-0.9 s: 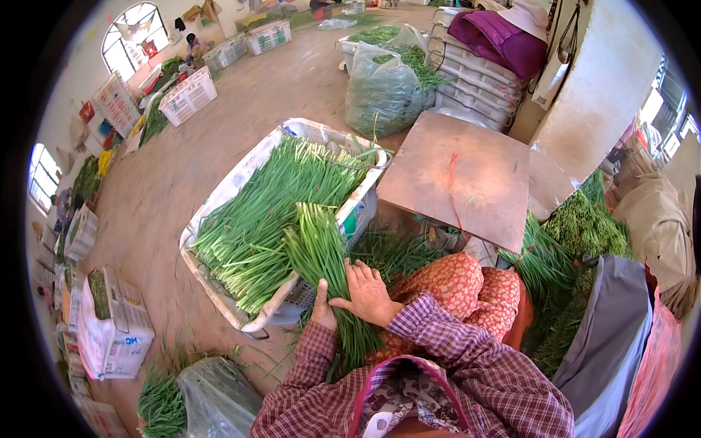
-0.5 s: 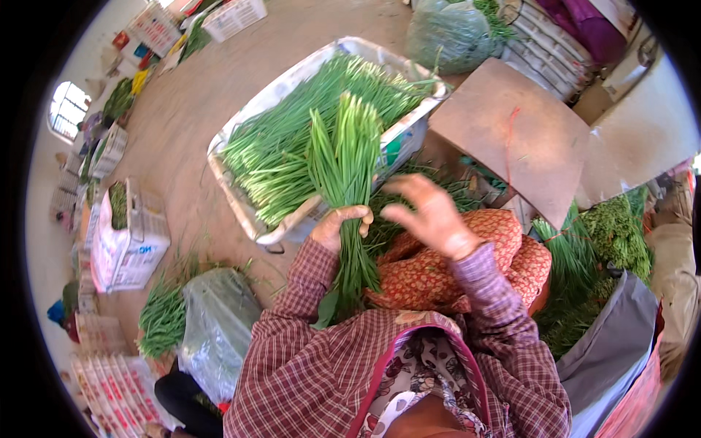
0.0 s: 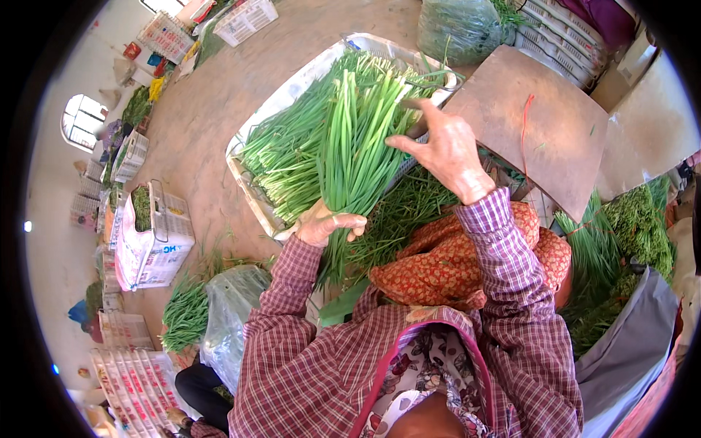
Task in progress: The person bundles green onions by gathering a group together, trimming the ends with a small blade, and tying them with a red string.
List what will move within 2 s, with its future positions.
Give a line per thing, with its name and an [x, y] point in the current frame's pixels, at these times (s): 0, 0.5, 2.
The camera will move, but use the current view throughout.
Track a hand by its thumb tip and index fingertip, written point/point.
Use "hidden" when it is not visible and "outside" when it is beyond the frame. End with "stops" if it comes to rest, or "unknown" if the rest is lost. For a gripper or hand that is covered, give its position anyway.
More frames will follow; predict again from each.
bunch of green onions: [350, 175] [344, 176] [325, 164]
left hand: [361, 219]/[366, 206] [338, 219]/[339, 201] [289, 164]/[327, 130]
right hand: [391, 140]/[410, 107] [480, 101]/[488, 95] [422, 139]/[435, 140]

